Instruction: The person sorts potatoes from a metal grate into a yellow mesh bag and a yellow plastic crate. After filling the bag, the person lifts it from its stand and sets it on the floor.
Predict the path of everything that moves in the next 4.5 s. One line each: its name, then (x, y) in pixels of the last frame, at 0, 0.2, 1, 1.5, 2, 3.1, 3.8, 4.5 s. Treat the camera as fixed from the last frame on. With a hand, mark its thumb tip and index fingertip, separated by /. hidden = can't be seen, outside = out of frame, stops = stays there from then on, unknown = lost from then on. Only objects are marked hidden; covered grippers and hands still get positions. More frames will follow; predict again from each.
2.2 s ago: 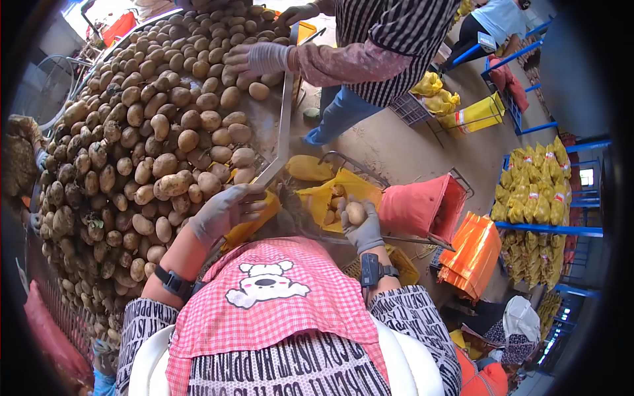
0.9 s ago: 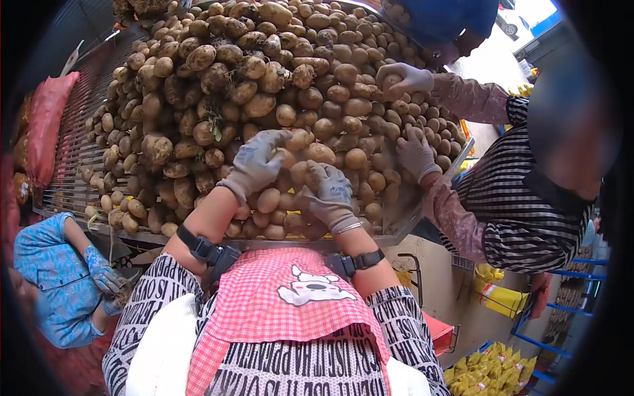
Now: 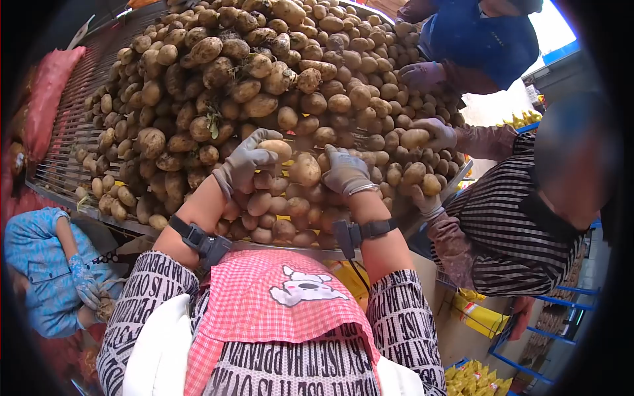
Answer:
pair of muddy potatoes: (306, 170) (309, 168) (380, 320) (376, 315) hidden hidden hidden hidden
pair of tan potatoes: (274, 151) (285, 166) (313, 176) hidden hidden hidden hidden hidden
pair of round potatoes: hidden hidden hidden hidden hidden (386, 205) (364, 315) hidden
left hand: (275, 158)/(281, 143) (291, 159)/(297, 143) (325, 168)/(338, 167) (383, 311)/(388, 306) (295, 210)/(310, 203) (320, 187)/(319, 169) (314, 228)/(319, 221) (206, 207)/(193, 183)
right hand: (328, 173)/(330, 144) (331, 175)/(344, 145) (396, 318)/(390, 297) (384, 334)/(376, 325) (380, 259)/(376, 252) (397, 210)/(388, 193) (381, 316)/(371, 306) (267, 236)/(265, 204)

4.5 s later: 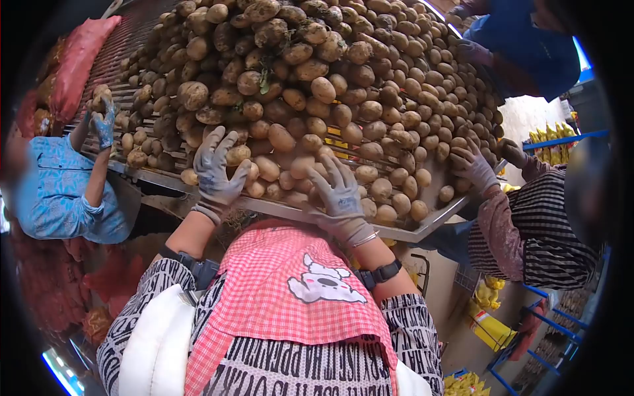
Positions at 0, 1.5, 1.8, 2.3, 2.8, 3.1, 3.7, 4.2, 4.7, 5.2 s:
handful of large oblong potatoes: hidden hidden (260, 154) (261, 143) (295, 157) (258, 162) (170, 177) (173, 185) (257, 178) (435, 283)
pair of brown potatoes: hidden hidden hidden hidden hidden hidden (292, 119) (276, 106) (388, 211) (408, 317)
left hand: (246, 164)/(236, 136) (300, 143)/(294, 117) (268, 167)/(265, 135) (270, 156)/(260, 127) (295, 184)/(302, 153) (305, 190)/(310, 157) (147, 188)/(171, 170) (154, 194)/(176, 172) (226, 173)/(267, 172) (434, 281)/(434, 292)
right hand: (307, 200)/(310, 166) (342, 112)/(347, 85) (305, 87)/(311, 57) (317, 128)/(310, 101) (320, 142)/(316, 122) (311, 124)/(299, 101) (291, 129)/(298, 106) (267, 120)/(281, 94) (425, 227)/(393, 197) (420, 335)/(415, 307)

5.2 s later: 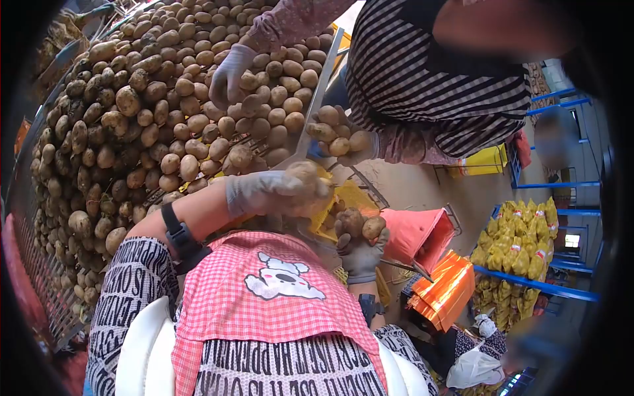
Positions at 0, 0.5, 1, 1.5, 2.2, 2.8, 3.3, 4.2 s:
rough muddy potato: hidden hidden hidden (134, 118) (197, 154) (233, 149) (223, 153) (252, 161)
mottled tan potato: hidden hidden hidden hidden (123, 130) (193, 141) (197, 179) (233, 179)
left hand: (296, 184)/(319, 191) (284, 180)/(289, 180) (143, 225)/(149, 217) (120, 221)/(121, 212) (120, 144)/(112, 133) (196, 157)/(189, 125) (209, 195)/(188, 154) (227, 201)/(223, 190)
right hand: (386, 230)/(357, 212) (347, 212)/(341, 208) (155, 156)/(150, 138) (138, 130)/(130, 110) (202, 158)/(197, 147) (244, 154)/(231, 149) (245, 154)/(209, 151) (268, 169)/(249, 155)

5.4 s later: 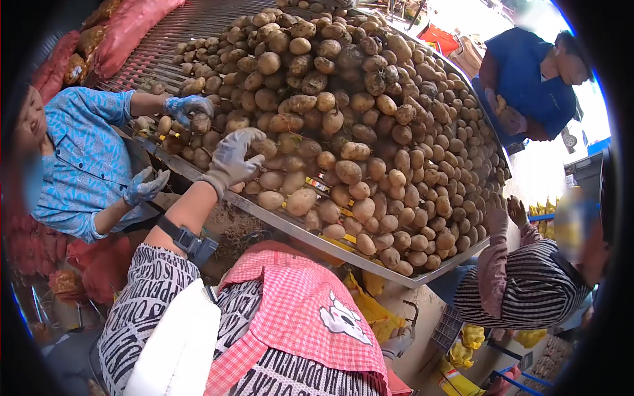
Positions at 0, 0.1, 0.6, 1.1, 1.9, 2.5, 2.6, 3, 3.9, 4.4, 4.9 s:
handful of oblong potatoes: hidden hidden (292, 147) (266, 172) (233, 146) (229, 151) (230, 156) (337, 189) hidden hidden hidden
pair of golden potatoes: hidden hidden hidden hidden (349, 112) (358, 109) (370, 112) (422, 264) hidden hidden hidden
left hand: (265, 163)/(266, 146) (266, 160)/(265, 135) (289, 165)/(293, 136) (263, 207)/(270, 177) (202, 154)/(233, 145) (201, 153)/(233, 148) (202, 157)/(234, 152) (312, 180)/(345, 191) (394, 276)/(393, 277) (297, 198)/(299, 188) (255, 164)/(260, 162)
right hand: (407, 324)/(410, 322) (410, 304)/(416, 301) (373, 180)/(376, 166) (382, 111)/(394, 94) (359, 118)/(356, 103) (361, 118)/(352, 106) (374, 129)/(369, 113) (447, 282)/(430, 253) (396, 343)/(390, 334) (399, 187)/(402, 179) (387, 126)/(399, 115)

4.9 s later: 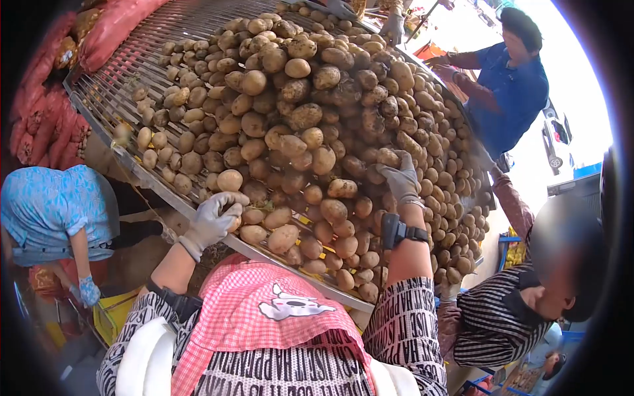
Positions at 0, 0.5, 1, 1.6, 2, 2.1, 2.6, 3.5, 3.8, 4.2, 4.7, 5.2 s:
large pale potato: hidden hidden (317, 192) (255, 186) (276, 197) (293, 206) (373, 297) (373, 373) hidden hidden hidden hidden
round blemished potato: (388, 158) (409, 203) (417, 180) (397, 156) (401, 205) (403, 229) (400, 357) (348, 395) (308, 393) outside outside hidden
long brown potato: hidden hidden hidden hidden (421, 186) (425, 211) (387, 338) (362, 378) hidden hidden hidden hidden
left hand: (239, 204)/(244, 201) (323, 165)/(337, 157) (316, 195)/(316, 176) (235, 175)/(264, 180) (261, 184)/(284, 189) (279, 192)/(299, 196) (382, 289)/(382, 291) (375, 370)/(377, 362) (371, 339)/(366, 338) (373, 318)/(368, 319) (369, 305)/(365, 306) (324, 279)/(322, 279)
right hand: (379, 165)/(392, 153) (400, 216)/(423, 184) (412, 182)/(416, 171) (399, 157)/(405, 143) (386, 213)/(409, 187) (386, 236)/(413, 213) (406, 368)/(406, 344) outside/(353, 392) outside/(314, 393) outside outside (371, 333)/(362, 331)

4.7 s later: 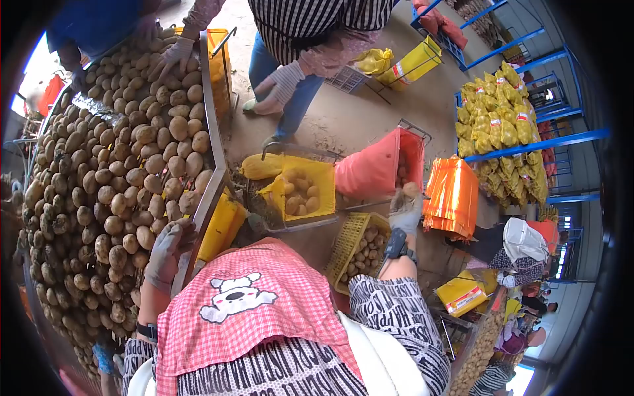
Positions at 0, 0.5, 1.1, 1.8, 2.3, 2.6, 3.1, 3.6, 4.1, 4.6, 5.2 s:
handful of smooth potatoes: hidden hidden hidden hidden (157, 189) (149, 187) (149, 173) (137, 164) (123, 176) (107, 274) (175, 262)
handful of small potatoes: hidden hidden hidden hidden hidden hidden hidden hidden hidden (140, 159) (290, 251)
left hand: (176, 226)/(189, 221) (165, 271)/(172, 268) (130, 315)/(121, 308) (146, 203)/(142, 190) (155, 216)/(156, 200) (147, 208)/(145, 197) (150, 183)/(147, 172) (132, 177)/(135, 164) (127, 182)/(125, 171) (87, 274)/(104, 248) (162, 259)/(187, 233)
right hand: (416, 194)/(405, 190) (240, 195)/(239, 206) (154, 234)/(141, 226) (178, 172)/(173, 162) (162, 145)/(160, 139) (165, 159)/(163, 149) (120, 141)/(124, 138) (135, 151)/(134, 148) (138, 159)/(139, 153) (143, 139)/(132, 159) (319, 238)/(288, 232)

